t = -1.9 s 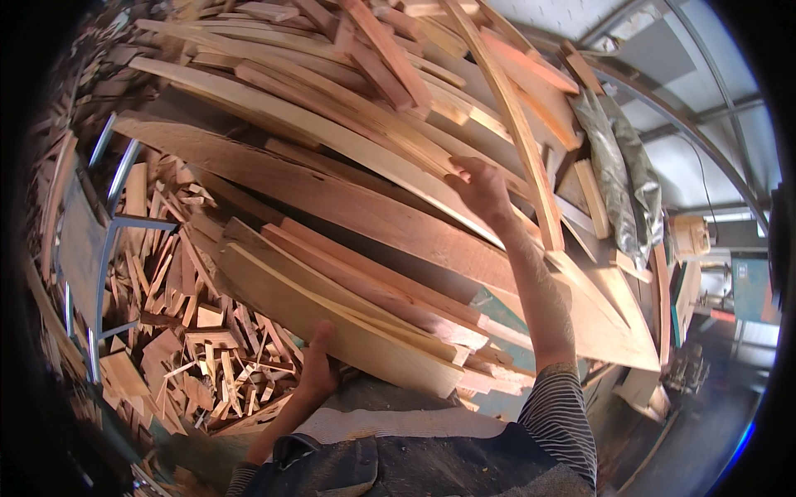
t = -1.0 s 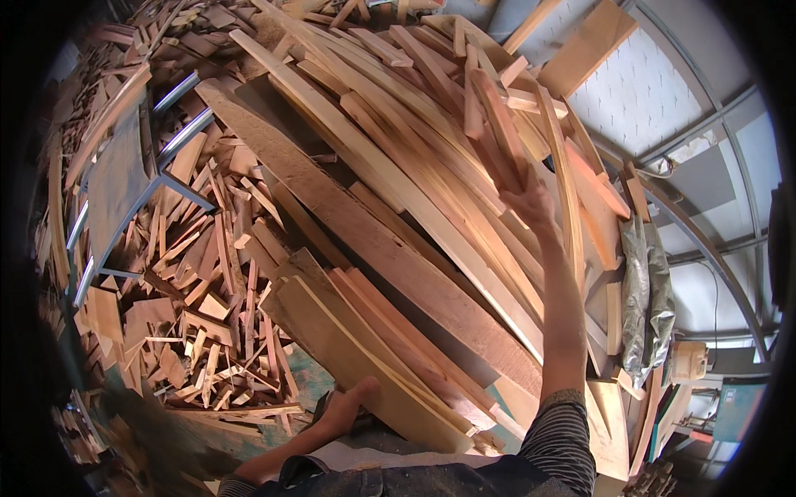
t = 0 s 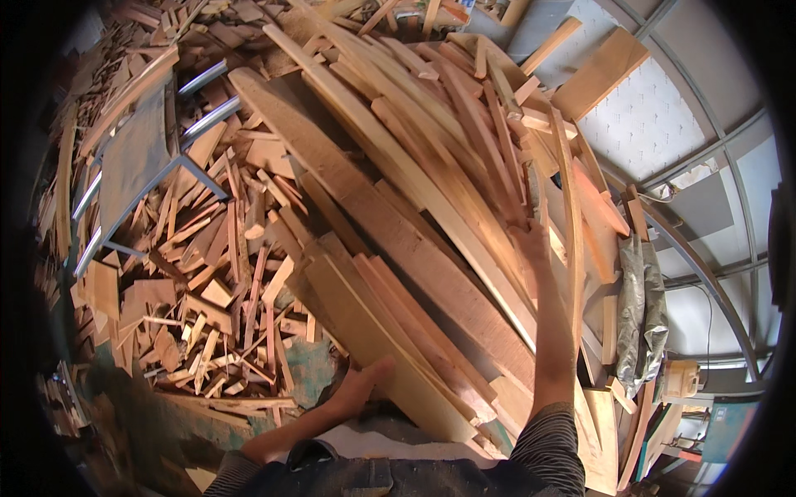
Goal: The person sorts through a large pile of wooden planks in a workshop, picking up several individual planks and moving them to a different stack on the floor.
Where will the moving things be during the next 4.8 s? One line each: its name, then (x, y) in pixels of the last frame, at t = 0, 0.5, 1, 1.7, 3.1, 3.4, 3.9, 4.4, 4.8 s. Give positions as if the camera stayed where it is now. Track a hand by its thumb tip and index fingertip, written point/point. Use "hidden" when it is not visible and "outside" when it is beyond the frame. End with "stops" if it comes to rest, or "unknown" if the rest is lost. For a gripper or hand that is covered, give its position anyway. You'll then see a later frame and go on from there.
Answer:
reddish wooden plank: (480, 139) (434, 244) (386, 289) (392, 303) stops
very long tan plank: (420, 122) (420, 122) (420, 122) (420, 122) (470, 166) (455, 191) (446, 199) (473, 193) (541, 185)
left hand: (386, 363)/(382, 347) (392, 357)/(393, 349) (392, 356)/(399, 352) (379, 365)/(374, 353) (388, 359)/(385, 348) (388, 363)/(381, 348) (393, 357)/(386, 345) (393, 356)/(397, 350) (388, 360)/(384, 349)
right hand: (512, 228)/(521, 224) (503, 385)/(513, 368) (464, 392)/(469, 371) (488, 232)/(491, 237) (540, 240)/(541, 244) (526, 259)/(511, 260) (476, 308)/(482, 287) (504, 301)/(508, 289) (553, 232)/(566, 216)

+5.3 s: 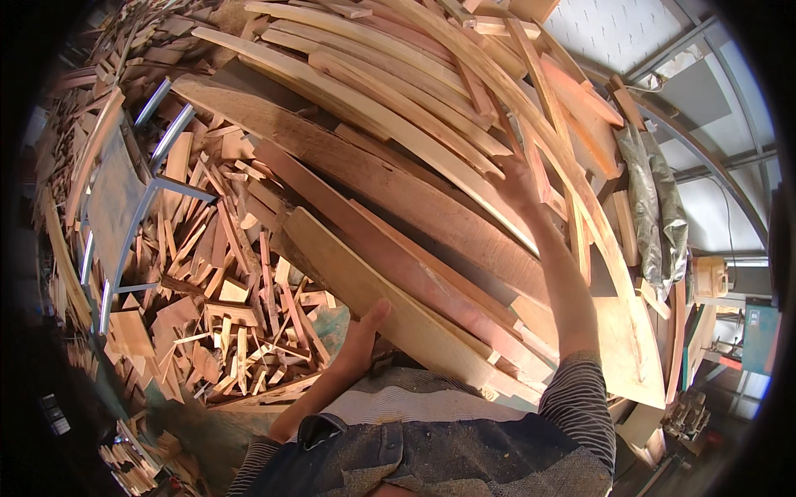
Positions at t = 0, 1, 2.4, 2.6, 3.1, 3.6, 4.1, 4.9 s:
long pale plank: (398, 130) (432, 149) (402, 131) (408, 132) (397, 167) (455, 105) (527, 93) (525, 103)
tan and pink streaked plank: (417, 118) (417, 118) (417, 118) (417, 118) (417, 118) (417, 118) (417, 118) (450, 165)
left hand: (383, 306)/(385, 295) (372, 299)/(383, 294) (395, 299)/(397, 286) (394, 298)/(402, 293) (389, 297)/(399, 297) (389, 300)/(400, 297) (390, 301)/(392, 293) (390, 298)/(399, 294)
right hand: (488, 174)/(493, 160) (453, 180)/(464, 167) (483, 204)/(487, 190) (499, 215)/(503, 200) (466, 262)/(465, 243) (521, 214)/(527, 205) (572, 149)/(581, 137) (505, 244)/(511, 237)

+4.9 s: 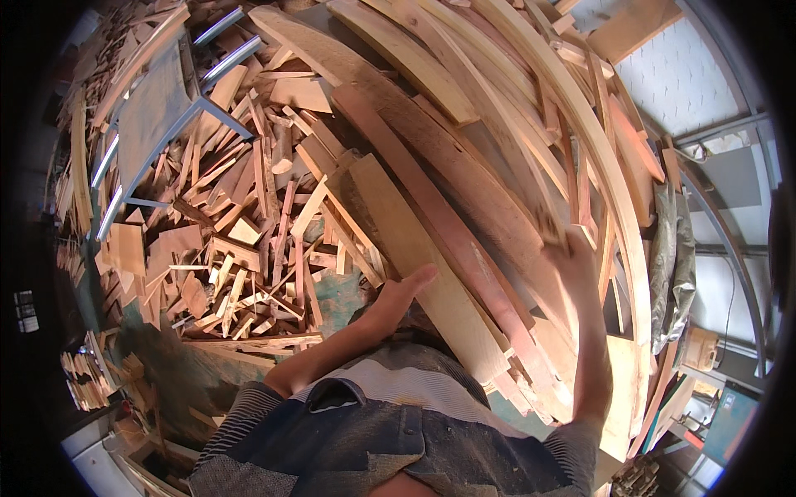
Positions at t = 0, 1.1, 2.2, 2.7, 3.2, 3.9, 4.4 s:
tan and pink streaked plank: (520, 162) (437, 209) stops
short wide pale board: (413, 62) (413, 62) (402, 53) (504, 162) (514, 368) (481, 370) (488, 376)
left hand: (430, 269)/(433, 270) (423, 274)/(415, 265) (433, 279)/(416, 263) (433, 271)/(431, 262) (439, 257)/(431, 246) (438, 238)/(437, 226) (437, 242)/(437, 230)
right hand: (545, 250)/(550, 245) (516, 190)/(519, 180) (442, 116)/(457, 88) (582, 244)/(558, 230) (507, 482)/(504, 437) (386, 470)/(425, 436) (416, 462)/(451, 417)

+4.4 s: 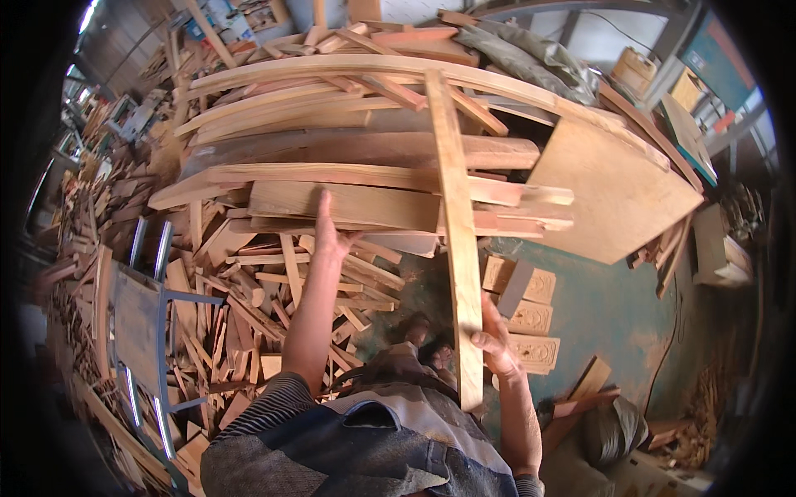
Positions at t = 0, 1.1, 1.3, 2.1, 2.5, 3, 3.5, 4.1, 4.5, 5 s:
short wide pale board: (459, 230) (589, 431) (559, 461) (596, 462) (623, 431) (640, 406) (662, 403) (687, 417) (693, 424) (678, 459)
left hand: (327, 189)/(341, 197) (438, 278)/(431, 267) (510, 305)/(502, 286) (543, 350)/(539, 345) (568, 317)/(565, 313) (667, 289)/(663, 283) (664, 285)/(660, 279) (706, 310)/(702, 303) (722, 337)/(723, 334) (728, 359)/(730, 356)
right hand: (475, 340)/(478, 290) (585, 460)/(581, 440) (566, 476)/(561, 456) (590, 470)/(595, 471) (626, 435)/(624, 440) (651, 404)/(641, 411) (674, 400)/(666, 405) (700, 412)/(690, 421) (705, 421)/(697, 427) (689, 457)/(681, 462)

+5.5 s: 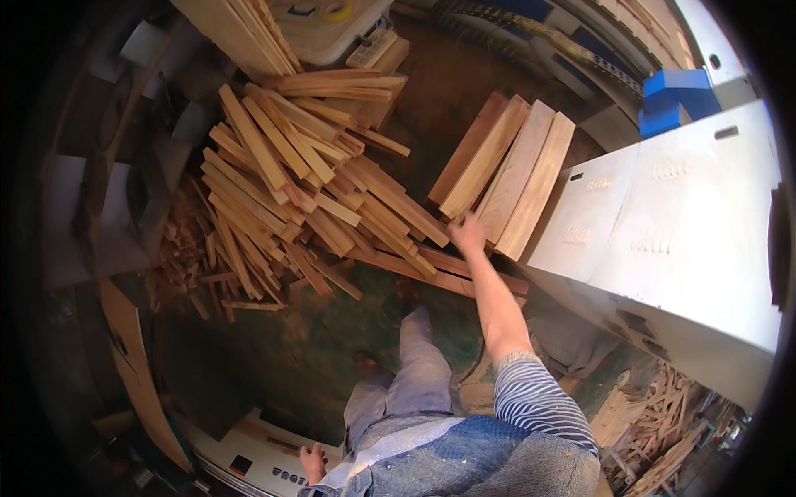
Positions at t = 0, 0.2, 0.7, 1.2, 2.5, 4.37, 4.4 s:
left hand: (317, 443)/(314, 449) (308, 422)/(302, 428) (333, 334)/(325, 334) (452, 379)/(448, 379) (609, 385)/(610, 386) (687, 381)/(687, 378) (687, 383)/(688, 380)
right hand: (450, 225)/(463, 213) (435, 315)/(441, 307) (462, 434)/(468, 431) (426, 464)/(422, 463) (543, 450)/(536, 448) (664, 424)/(661, 424) (667, 426)/(664, 427)

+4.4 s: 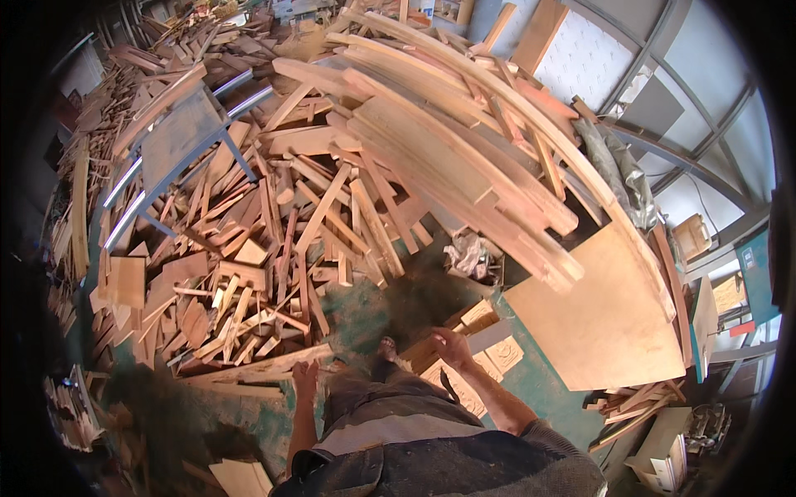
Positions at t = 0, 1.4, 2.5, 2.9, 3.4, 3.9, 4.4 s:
medium pale plank: hidden (433, 84) (424, 93) (411, 87) (455, 59) (407, 117) (392, 146)
left hand: (314, 362)/(309, 367) (418, 154)/(409, 162) (417, 160)/(410, 169) (422, 163)/(405, 169) (421, 153)/(414, 168) (391, 142)/(397, 157) (416, 149)/(413, 161)
right hand: (433, 338)/(434, 329) (505, 136)/(514, 117) (487, 138)/(495, 138) (491, 131)/(489, 141) (496, 109)/(497, 108) (474, 200)/(484, 182) (504, 150)/(508, 143)

